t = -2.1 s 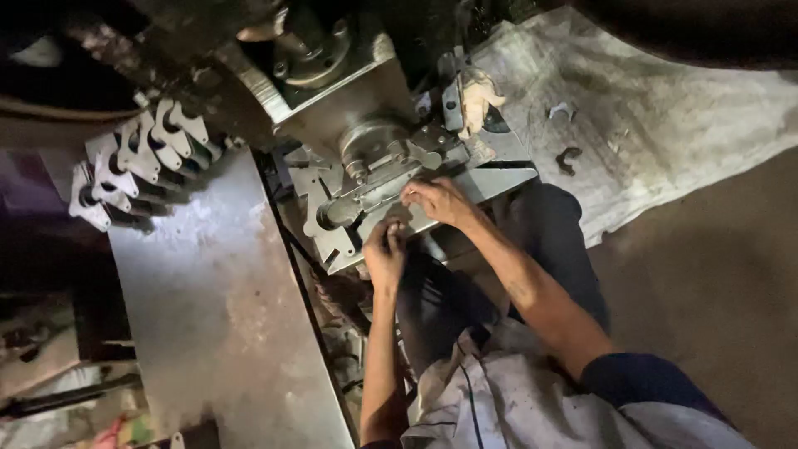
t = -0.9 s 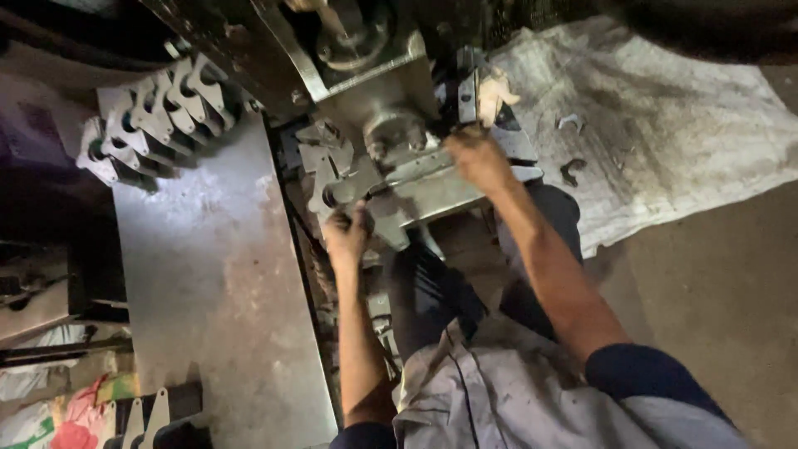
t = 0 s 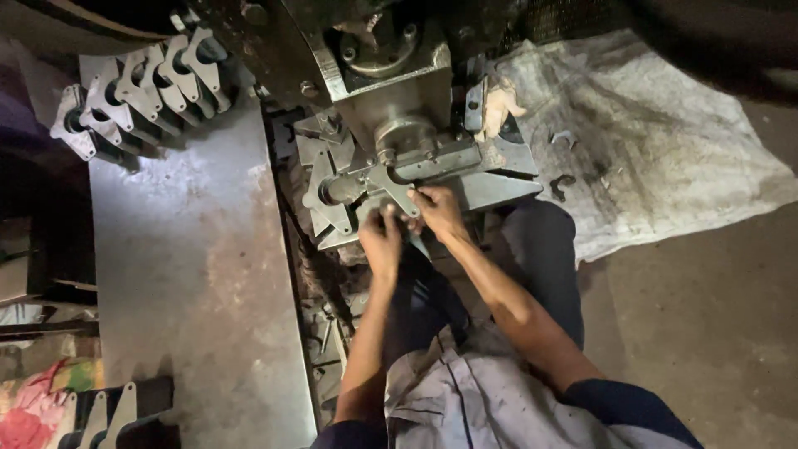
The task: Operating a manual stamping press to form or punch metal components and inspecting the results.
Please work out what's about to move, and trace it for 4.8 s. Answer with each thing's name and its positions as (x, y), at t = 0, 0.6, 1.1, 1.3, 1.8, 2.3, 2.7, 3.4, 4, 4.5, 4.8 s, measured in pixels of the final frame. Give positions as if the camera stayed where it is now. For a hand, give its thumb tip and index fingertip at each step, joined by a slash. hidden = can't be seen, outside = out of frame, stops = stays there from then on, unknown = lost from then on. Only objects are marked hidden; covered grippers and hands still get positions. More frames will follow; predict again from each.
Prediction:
forked steel bracket plate: (388, 182) (397, 179) (411, 180) (415, 174) (414, 168) (443, 141) hidden hidden hidden hidden hidden
forked steel bracket plate: hidden hidden (323, 211) (323, 211) (315, 209) (376, 212) (387, 195) (388, 179) (395, 197) (408, 182) (410, 180)
left hand: (389, 204)/(390, 214) (385, 191)/(377, 174) (393, 225)/(396, 222) (376, 233)/(380, 232) (322, 206)/(306, 223) (369, 219)/(368, 231) (381, 180)/(379, 200) (408, 228)/(398, 228) (398, 200)/(402, 192) (374, 243)/(377, 238) (328, 217)/(306, 221)
right hand: (408, 190)/(406, 200) (436, 172)/(420, 167) (436, 197)/(418, 192) (429, 196)/(420, 192) (428, 190)/(417, 185) (445, 158)/(439, 147) (518, 149)/(495, 156) (413, 186)/(418, 196) (434, 212)/(431, 212) (424, 202)/(410, 202) (418, 199)/(411, 185)

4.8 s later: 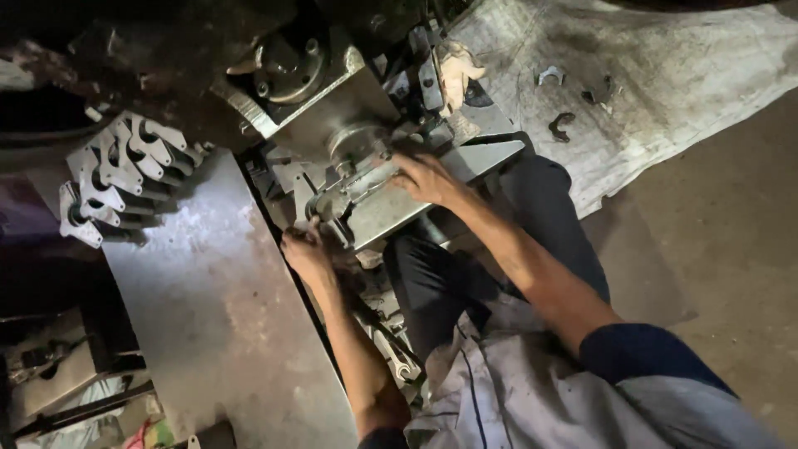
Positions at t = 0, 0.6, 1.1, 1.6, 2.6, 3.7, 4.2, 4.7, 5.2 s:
forked steel bracket plate: (374, 166) (464, 110) (537, 61) outside stops
forked steel bracket plate: (307, 222) (346, 213) (363, 181) (357, 176) (366, 172) (373, 163) (520, 77) hidden hidden
forked steel bracket plate: hidden hidden hidden (281, 219) (281, 219) (315, 214) (374, 233) (370, 220) (361, 190)
left hand: (313, 219)/(293, 228) (338, 212)/(335, 223) (352, 163)/(354, 185) (391, 236)/(392, 239) (370, 203)/(375, 192) (295, 210)/(302, 216) (383, 217)/(384, 217) (380, 212)/(380, 228) (381, 193)/(386, 207)
right hand: (392, 183)/(382, 171) (464, 98)/(459, 102) (381, 187)/(382, 198) (382, 184)/(380, 195) (381, 193)/(377, 194) (389, 172)/(400, 135) (529, 68)/(521, 61) (429, 181)/(424, 182) (400, 194)/(401, 205)

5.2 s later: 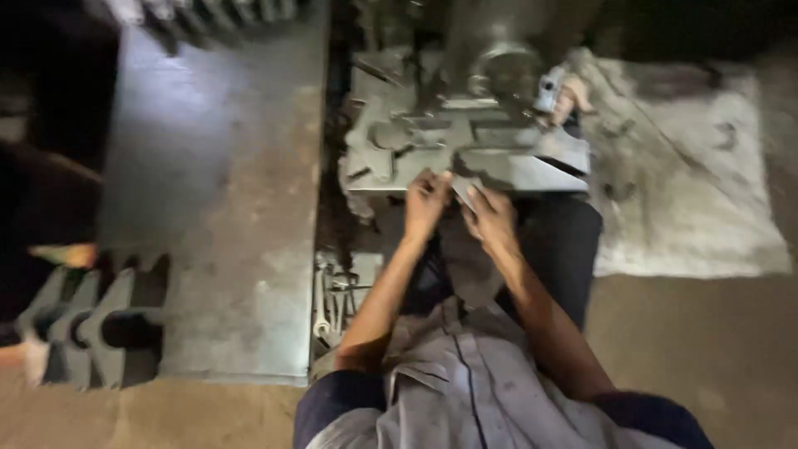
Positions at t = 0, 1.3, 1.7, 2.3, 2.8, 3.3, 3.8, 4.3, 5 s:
forked steel bracket plate: (451, 168) (438, 151) (440, 147) (456, 154) (451, 151) (503, 141) (362, 235) (265, 229) outside
left hand: (450, 181)/(445, 196) (427, 199)/(418, 171) (410, 157)/(415, 145) (441, 224)/(445, 220) (413, 279)/(419, 272) (406, 271)/(414, 264) (371, 249)/(355, 224) (257, 251)/(252, 249) (347, 218)/(343, 208)
right hand: (470, 191)/(462, 202) (459, 151)/(443, 172) (480, 155)/(463, 140) (455, 184)/(446, 178) (448, 183)/(444, 179) (490, 150)/(494, 143) (386, 217)/(383, 216) (296, 223)/(286, 199) (408, 250)/(400, 246)

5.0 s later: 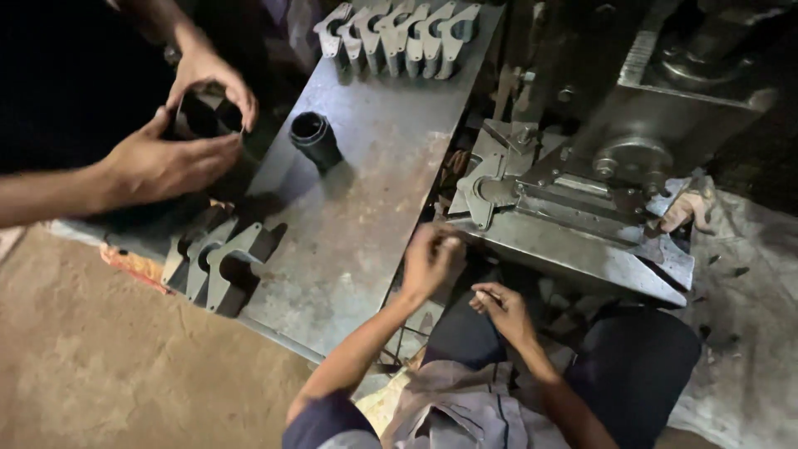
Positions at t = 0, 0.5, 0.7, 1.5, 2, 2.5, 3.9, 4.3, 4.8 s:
left hand: (452, 241)/(451, 231) (498, 260)/(501, 252) (520, 273)/(519, 266) (523, 283)/(523, 273) (519, 276)/(522, 265) (519, 278)/(520, 268) (520, 274)/(519, 265) (513, 267)/(514, 260) (513, 262)/(511, 255)
right hand: (481, 294)/(474, 288) (502, 300)/(493, 297) (497, 305)/(490, 302) (485, 313)/(481, 314) (484, 309)/(480, 307) (483, 313)/(479, 310) (484, 309)/(479, 306) (480, 302)/(476, 300) (491, 293)/(486, 291)

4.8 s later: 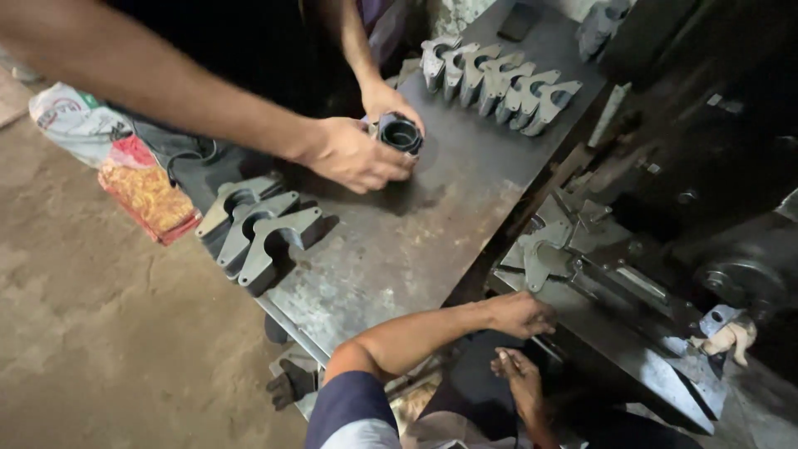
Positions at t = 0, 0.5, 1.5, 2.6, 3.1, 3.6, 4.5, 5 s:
left hand: (550, 332)/(549, 324) (541, 341)/(543, 337) (537, 334)/(541, 332) (548, 338)/(560, 327) (557, 335)/(558, 330) (553, 326)/(552, 319) (530, 256)/(531, 252) (449, 149)/(395, 125)
right hand: (503, 352)/(497, 348) (490, 355)/(483, 354) (485, 352)/(481, 352) (577, 370)/(540, 333) (483, 363)/(485, 346) (492, 359)/(487, 345) (516, 347)/(513, 335) (510, 342)/(507, 332)

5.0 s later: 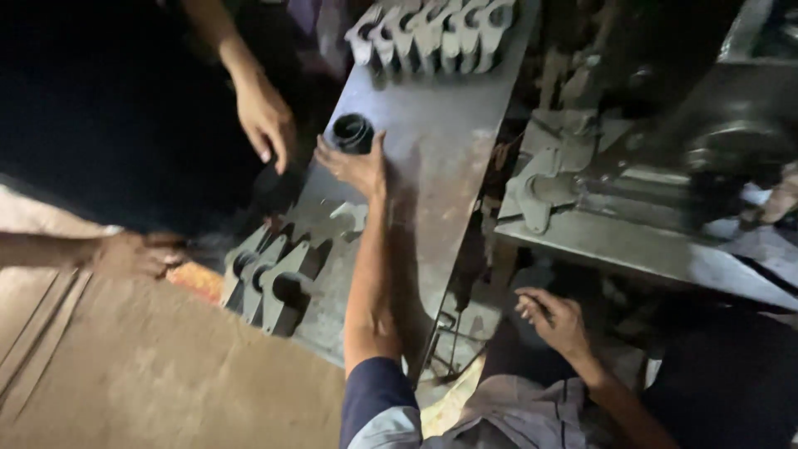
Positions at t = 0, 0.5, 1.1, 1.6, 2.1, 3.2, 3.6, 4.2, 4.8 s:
left hand: (382, 132)/(316, 137) (370, 135)/(328, 141) (377, 138)/(331, 145) (410, 146)/(389, 127) (439, 149)/(435, 136) (425, 149)/(425, 144) (429, 151)/(422, 145) (441, 165)/(431, 161) (439, 166)/(429, 159)
right hand: (523, 299)/(517, 289) (504, 288)/(499, 282) (492, 295)/(486, 287) (519, 256)/(525, 230) (527, 226)/(535, 202) (465, 72)/(466, 55) outside outside outside

